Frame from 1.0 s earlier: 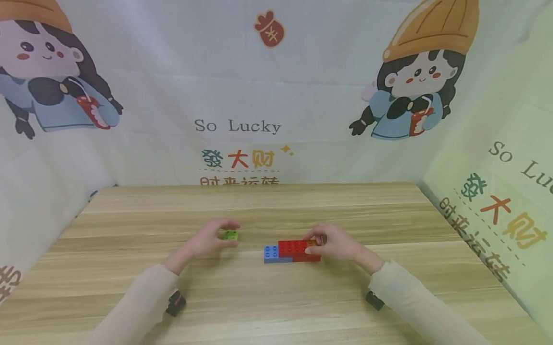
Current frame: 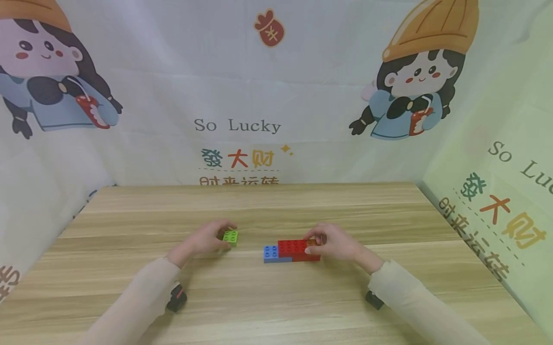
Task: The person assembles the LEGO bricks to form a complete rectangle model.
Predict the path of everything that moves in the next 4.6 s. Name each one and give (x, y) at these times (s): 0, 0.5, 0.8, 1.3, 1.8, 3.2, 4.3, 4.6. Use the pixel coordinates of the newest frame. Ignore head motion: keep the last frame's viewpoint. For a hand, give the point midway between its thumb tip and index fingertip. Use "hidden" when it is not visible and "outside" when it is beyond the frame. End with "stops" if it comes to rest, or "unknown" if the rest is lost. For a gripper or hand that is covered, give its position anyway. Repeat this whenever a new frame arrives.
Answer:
small lime green brick: (230, 238) (232, 237) (238, 238) (244, 241) (253, 245) (271, 247) stops
left hand: (231, 232) (233, 232) (237, 234) (244, 237) (252, 240) (267, 241) stops

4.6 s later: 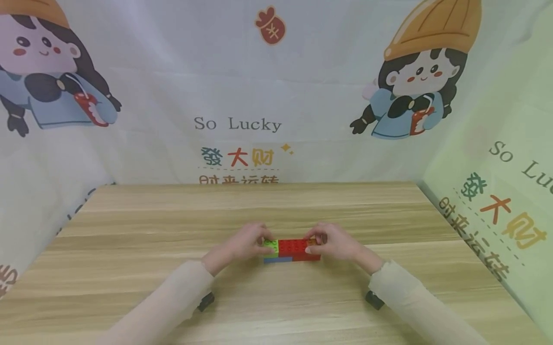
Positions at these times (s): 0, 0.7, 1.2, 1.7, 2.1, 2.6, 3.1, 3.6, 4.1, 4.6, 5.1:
small lime green brick: (271, 247) (271, 246) (271, 247) (271, 247) (271, 247) (271, 247) (270, 243) (269, 237) (268, 235) (267, 234) (264, 228)
red, blue and orange brick assembly: (292, 250) (292, 250) (292, 250) (292, 250) (292, 250) (292, 250) (292, 247) (291, 242) (290, 240) (289, 238) (285, 234)
left hand: (268, 242) (266, 240) (263, 242) (264, 242) (264, 242) (262, 244) (261, 236) (262, 233) (262, 237) (260, 234) (257, 228)
right hand: (296, 240) (296, 240) (296, 240) (297, 239) (303, 239) (305, 240) (305, 233) (302, 235) (301, 233) (300, 232) (298, 227)

